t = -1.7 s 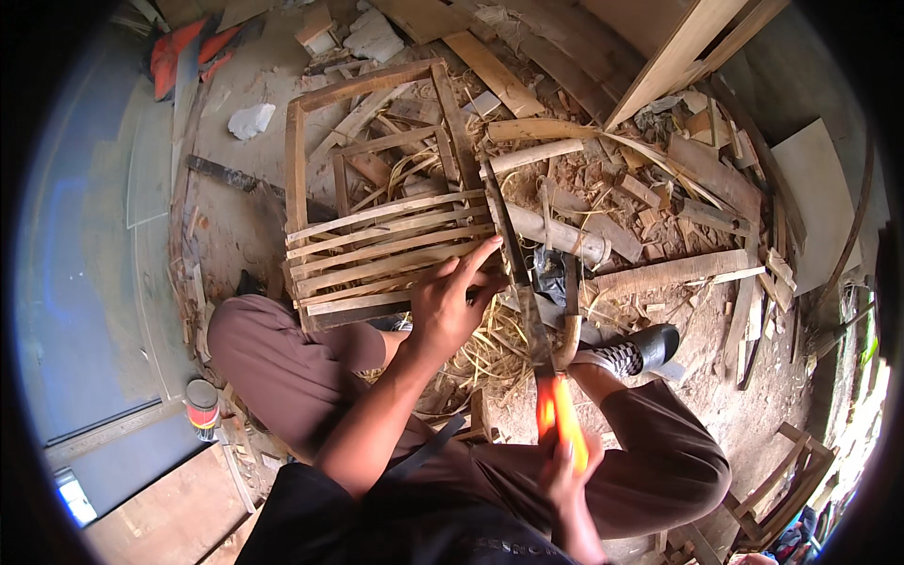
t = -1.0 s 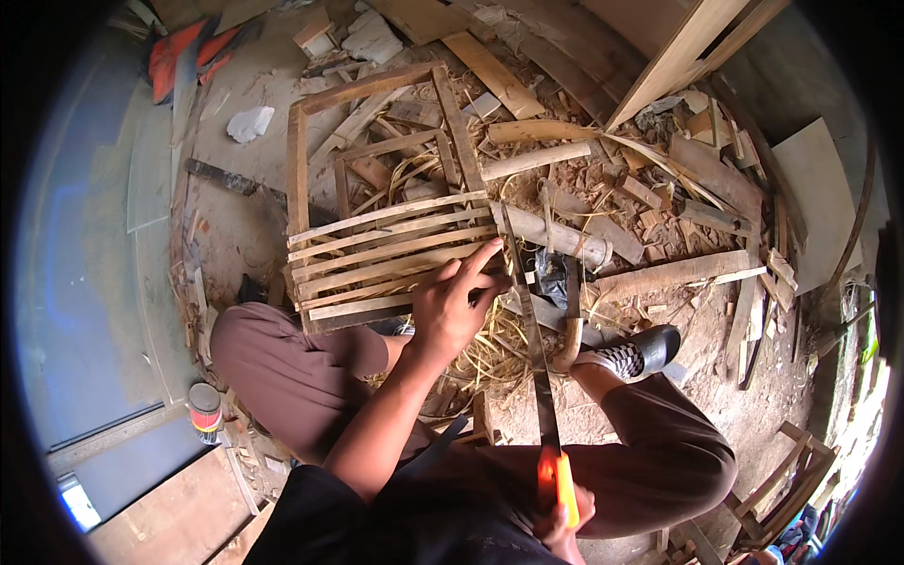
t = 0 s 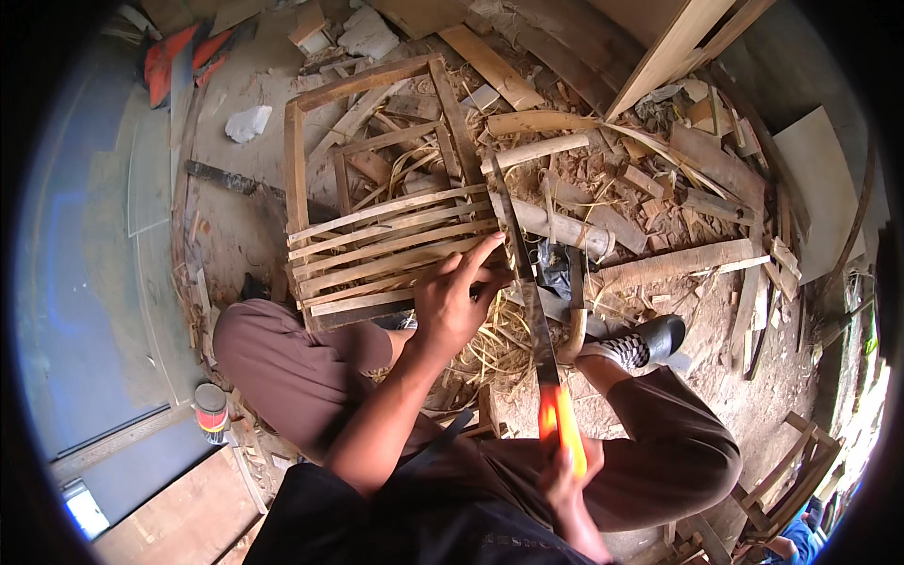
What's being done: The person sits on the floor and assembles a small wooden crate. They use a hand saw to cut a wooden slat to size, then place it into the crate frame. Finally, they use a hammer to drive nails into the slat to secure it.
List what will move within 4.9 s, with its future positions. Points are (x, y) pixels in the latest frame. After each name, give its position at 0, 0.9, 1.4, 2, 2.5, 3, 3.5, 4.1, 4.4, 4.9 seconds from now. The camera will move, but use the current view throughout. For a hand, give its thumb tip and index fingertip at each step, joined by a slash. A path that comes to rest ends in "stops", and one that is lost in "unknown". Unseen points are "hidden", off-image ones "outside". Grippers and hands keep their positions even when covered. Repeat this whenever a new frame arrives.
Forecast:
hand saw with orange handle: (535, 322) (538, 308) (534, 327) (541, 391) (539, 371) (537, 331) (536, 305) (542, 379) (533, 325) (538, 371)
right hand: (562, 447)/(547, 451) (558, 441)/(543, 444) (542, 453)/(537, 445) (560, 500)/(545, 486) (556, 486)/(543, 468) (559, 458)/(545, 454) (560, 443)/(542, 446) (566, 485)/(546, 480) (553, 455)/(540, 454) (550, 491)/(542, 470)

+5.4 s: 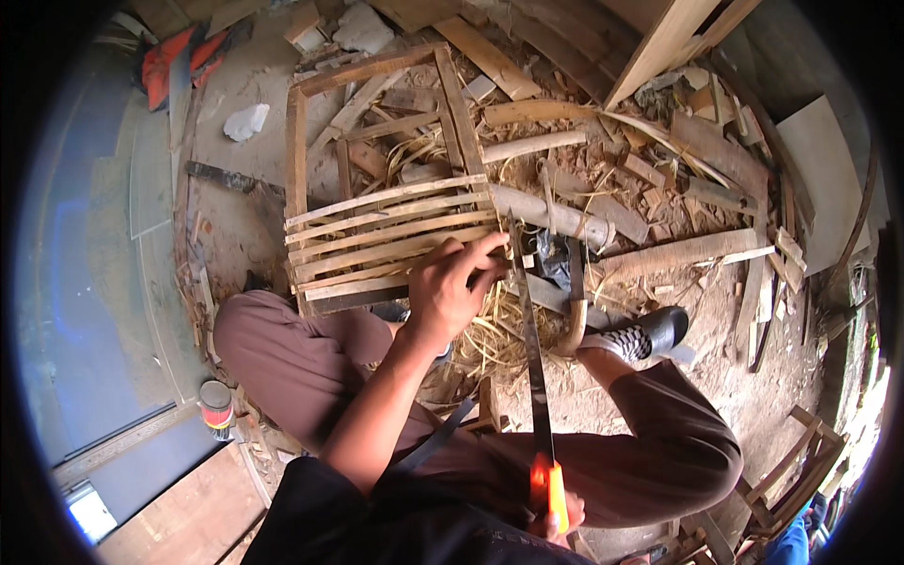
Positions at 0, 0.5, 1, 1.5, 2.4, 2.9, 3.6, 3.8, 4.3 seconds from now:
hand saw with orange handle: (538, 384) (536, 362) (533, 298) (546, 289) (534, 296) (531, 295) (538, 318) (540, 335) (536, 311)
left hand: (493, 266)/(502, 231) (494, 264)/(501, 232) (497, 265)/(503, 235) (499, 264)/(497, 260) (496, 269)/(496, 259) (479, 234)/(483, 212) (479, 214)/(467, 168) stops
right hand: (553, 507)/(538, 485) (550, 476)/(538, 467) (547, 431)/(534, 424) (563, 420)/(549, 420) (556, 426)/(541, 425) (561, 427)/(539, 426) (571, 450)/(544, 448) (571, 460)/(548, 459) (570, 440)/(544, 444)

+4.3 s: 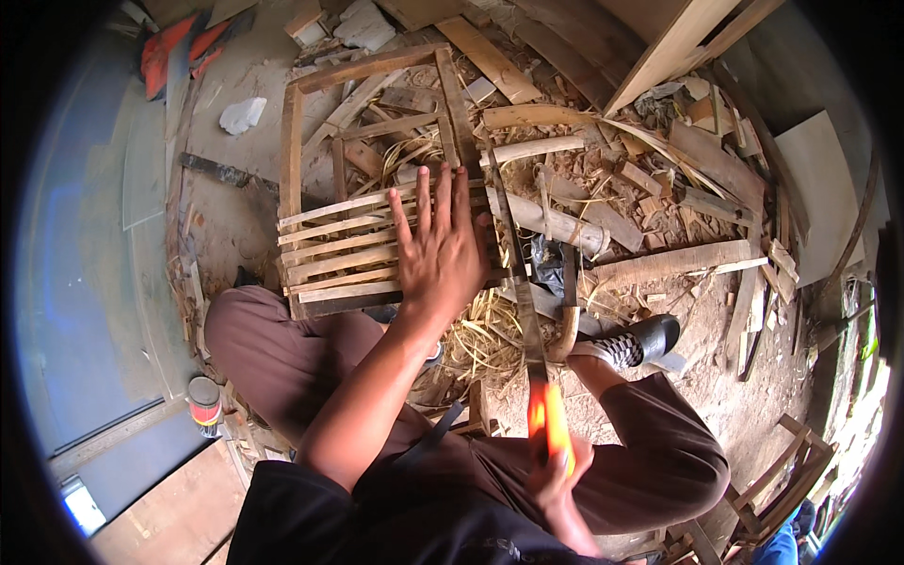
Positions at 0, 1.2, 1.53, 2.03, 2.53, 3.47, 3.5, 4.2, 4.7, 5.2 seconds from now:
hand saw with orange handle: (528, 319) (538, 369) (533, 329) (540, 343) (545, 345) (542, 348) (542, 348) (550, 392) (555, 394) (541, 339)
left hand: (475, 218)/(457, 170) (485, 218)/(459, 171) (490, 224)/(478, 189) (480, 272)/(489, 267) (477, 282)/(502, 269) (493, 283)/(501, 271) (493, 284)/(502, 271) (499, 278)/(506, 261) (484, 289)/(506, 278) (480, 301)/(502, 284)
right hand: (560, 449)/(534, 451) (557, 499)/(532, 490) (561, 460)/(538, 455) (562, 472)/(541, 465) (563, 478)/(544, 467) (560, 480)/(543, 466) (560, 480)/(543, 465) (574, 519)/(557, 502) (587, 518)/(564, 506) (571, 475)/(544, 479)

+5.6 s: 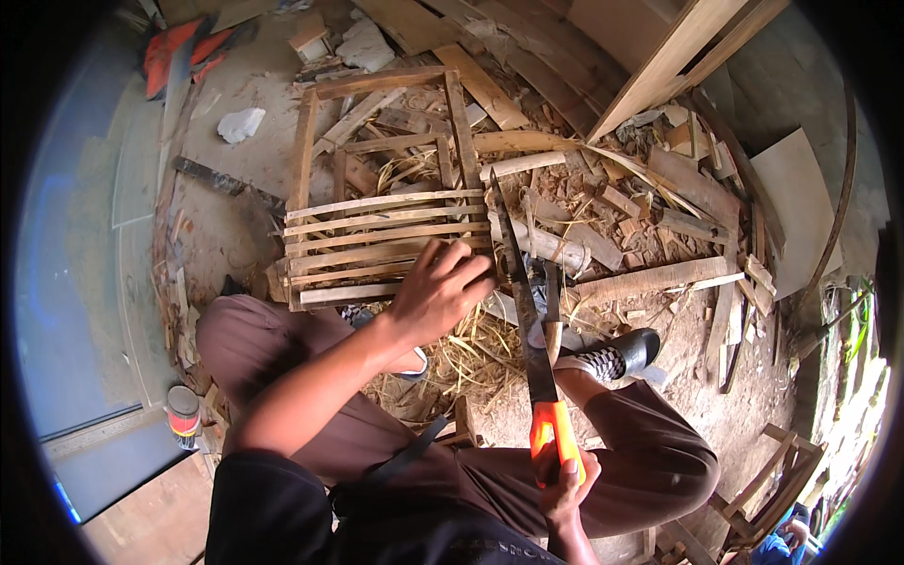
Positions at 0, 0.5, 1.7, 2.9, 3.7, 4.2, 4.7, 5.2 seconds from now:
hand saw with orange handle: (534, 339) (531, 357) (531, 352) (538, 356) (532, 328) (535, 338) (535, 321) (533, 320)
left hand: (468, 294)/(483, 283) (468, 293)/(491, 279) (462, 292)/(491, 283) (472, 283)/(496, 264) (464, 278)/(487, 269) (470, 278)/(484, 275) (487, 271)/(494, 254) (482, 274)/(487, 266)
right hand: (571, 463)/(542, 474) (560, 482)/(538, 481) (561, 478)/(534, 475) (569, 477)/(545, 475) (555, 453)/(533, 456) (556, 469)/(536, 476) (558, 454)/(537, 461) (556, 456)/(532, 460)

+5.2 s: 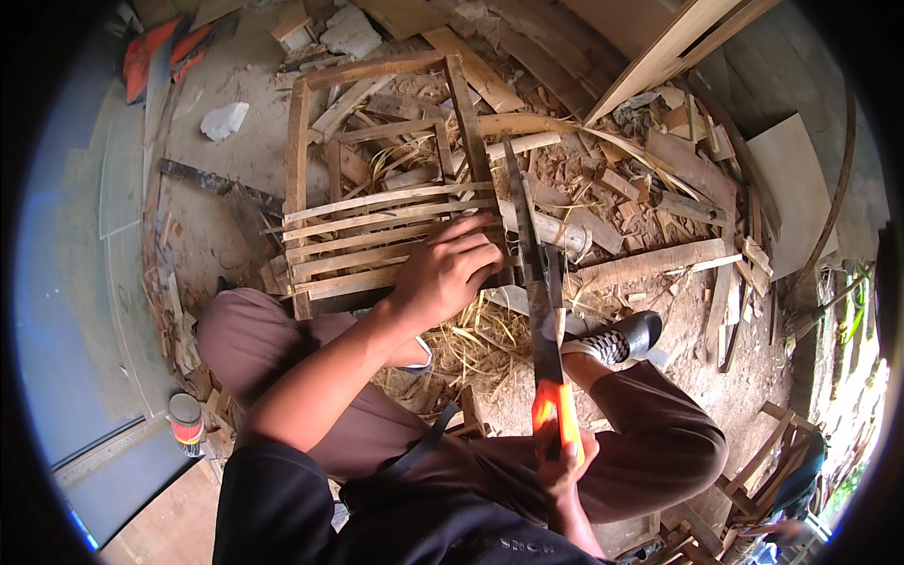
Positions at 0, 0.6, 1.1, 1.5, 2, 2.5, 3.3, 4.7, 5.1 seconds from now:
hand saw with orange handle: (541, 311) (548, 335) (547, 365) (539, 221) (537, 219) (535, 221) (548, 246) (537, 270) (543, 296)
left hand: (488, 266)/(493, 258) (492, 263)/(504, 238) (490, 266)/(499, 244) (492, 259)/(498, 239) (500, 262)/(501, 244) (498, 265)/(503, 243) (496, 256)/(499, 247) (492, 258)/(504, 251) (483, 263)/(504, 258)
right hand: (572, 447)/(545, 450) (582, 462)/(552, 467) (568, 497)/(550, 487) (579, 345)/(553, 357) (585, 336)/(549, 354) (578, 338)/(543, 358) (581, 367)/(547, 377) (563, 382)/(541, 388) (584, 412)/(551, 429)

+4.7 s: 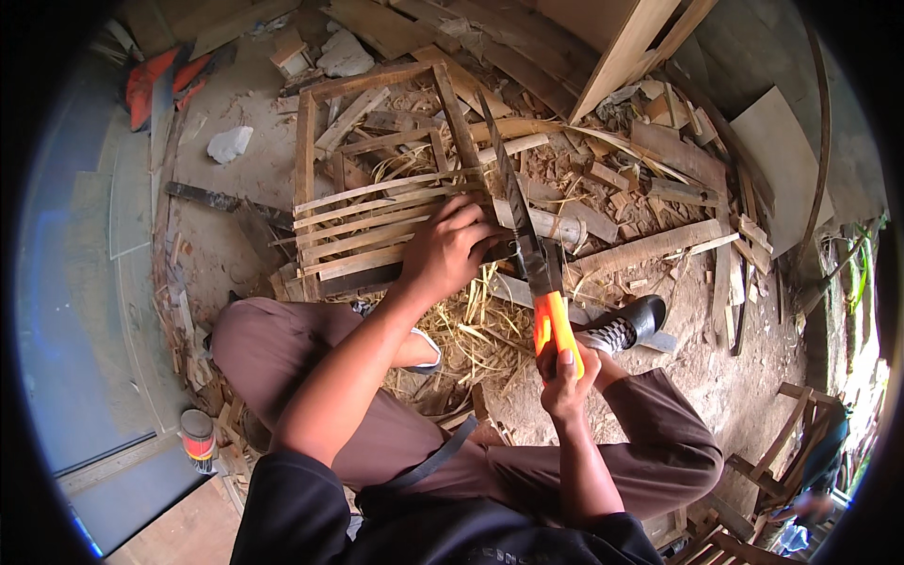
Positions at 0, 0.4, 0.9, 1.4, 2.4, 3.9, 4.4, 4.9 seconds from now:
hand saw with orange handle: (530, 246) (538, 270) (549, 288) (551, 298) (554, 288) (552, 318) (544, 284) (549, 313)
right hand: (565, 349)/(546, 364) (589, 377)/(560, 404) (606, 402)/(574, 429) (601, 401)/(571, 420) (601, 415)/(568, 431) (603, 433)/(575, 442) (594, 403)/(569, 424) (596, 431)/(572, 443)

